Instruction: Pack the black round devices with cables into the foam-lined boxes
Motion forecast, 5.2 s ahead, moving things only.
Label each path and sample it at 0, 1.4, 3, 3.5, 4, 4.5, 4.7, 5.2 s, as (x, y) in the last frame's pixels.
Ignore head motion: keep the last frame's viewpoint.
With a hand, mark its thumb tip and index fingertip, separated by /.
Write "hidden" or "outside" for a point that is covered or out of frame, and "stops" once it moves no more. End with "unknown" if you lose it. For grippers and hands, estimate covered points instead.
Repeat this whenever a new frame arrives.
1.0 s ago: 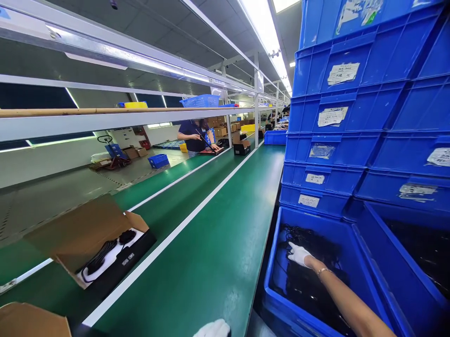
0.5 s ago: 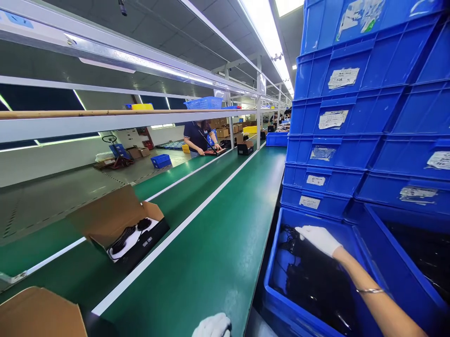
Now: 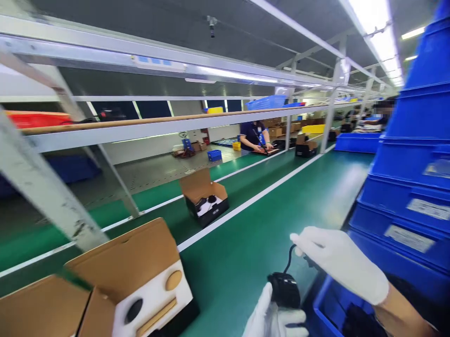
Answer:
black round device with cable: (285, 289) (222, 289) hidden hidden (235, 279) (230, 281) (233, 285) (251, 277)
left hand: (262, 284)/(289, 294) (198, 269)/(227, 273) unknown
right hand: (288, 238)/(300, 261) (212, 270)/(222, 274) unknown

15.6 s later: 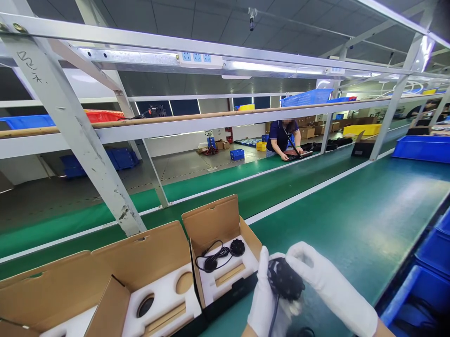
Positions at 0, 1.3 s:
black round device with cable: (285, 279) (278, 270)
left hand: (259, 247)/(280, 267) (257, 251)/(269, 256)
right hand: (281, 255)/(287, 266) (286, 288)/(280, 254)

